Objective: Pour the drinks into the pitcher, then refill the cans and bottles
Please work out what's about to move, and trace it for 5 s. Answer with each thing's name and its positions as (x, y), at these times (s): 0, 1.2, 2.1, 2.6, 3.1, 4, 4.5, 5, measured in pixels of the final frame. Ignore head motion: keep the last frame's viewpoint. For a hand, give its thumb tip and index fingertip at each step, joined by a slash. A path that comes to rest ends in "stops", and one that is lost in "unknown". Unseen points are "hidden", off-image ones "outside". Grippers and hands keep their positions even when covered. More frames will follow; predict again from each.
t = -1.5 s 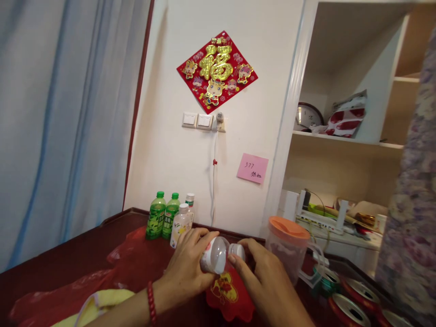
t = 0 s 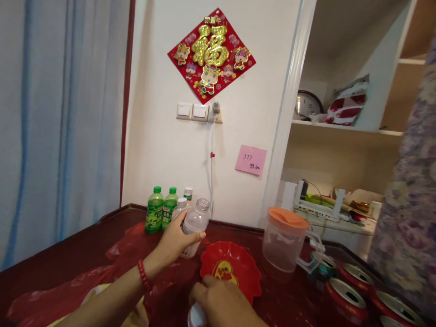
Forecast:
clear bottle with white label: (195, 227) (222, 242) (223, 242) (220, 240) (224, 247) stops
clear pitcher with orange lid: (284, 239) (284, 239) (279, 233) (277, 240) (270, 236) (264, 240) (256, 232) (254, 226)
left hand: (203, 230)/(197, 209) (229, 241)/(222, 228) (231, 246)/(225, 232) (228, 246)/(227, 236) (228, 257)/(229, 239) (228, 262)/(227, 244) stops
right hand: outside/(192, 304) (292, 215)/(299, 215) (302, 238)/(302, 239) (305, 236)/(299, 241) (307, 218)/(306, 231) (285, 199)/(294, 212) (271, 190)/(286, 206) (263, 186)/(280, 200)

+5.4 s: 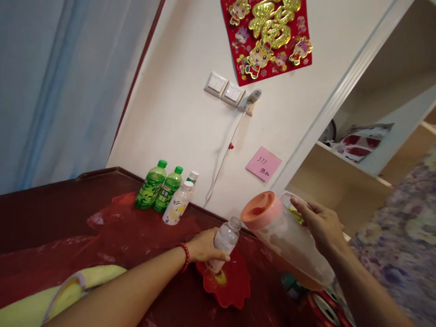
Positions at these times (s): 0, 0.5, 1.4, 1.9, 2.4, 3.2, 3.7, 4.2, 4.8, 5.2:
clear pitcher with orange lid: (286, 239) (289, 238) (292, 237) (293, 236) (294, 236) stops
right hand: (292, 198)/(298, 214) (292, 196)/(301, 212) (294, 194)/(309, 215) (295, 194)/(309, 215) (294, 192)/(306, 212) (294, 191)/(310, 212) (294, 190)/(308, 210) (296, 188)/(313, 210) stops

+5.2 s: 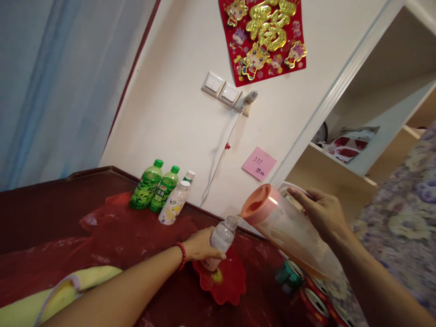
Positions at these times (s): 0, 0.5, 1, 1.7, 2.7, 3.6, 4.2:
white bottle cap: hidden hidden hidden hidden outside outside (220, 261)
clear pitcher with orange lid: (289, 231) (288, 231) (288, 232) (283, 234) (280, 304) (306, 307) (306, 307)
right hand: (289, 187)/(306, 208) (286, 188)/(303, 207) (286, 188)/(301, 206) (284, 193)/(299, 212) (336, 288)/(327, 313) outside (218, 277)/(212, 252)

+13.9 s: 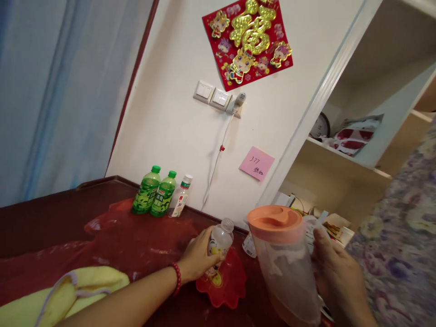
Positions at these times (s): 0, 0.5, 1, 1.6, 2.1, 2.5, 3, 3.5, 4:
clear pitcher with orange lid: (280, 266) (280, 247) (278, 237) (275, 233) (273, 233) (275, 231) stops

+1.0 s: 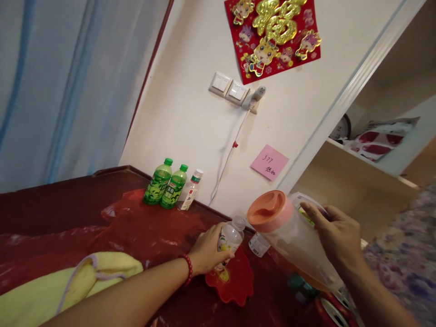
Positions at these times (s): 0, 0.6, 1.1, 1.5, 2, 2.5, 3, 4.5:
right hand: (303, 202)/(317, 223) (295, 199)/(310, 217) (291, 198)/(310, 215) (293, 196)/(314, 214) stops

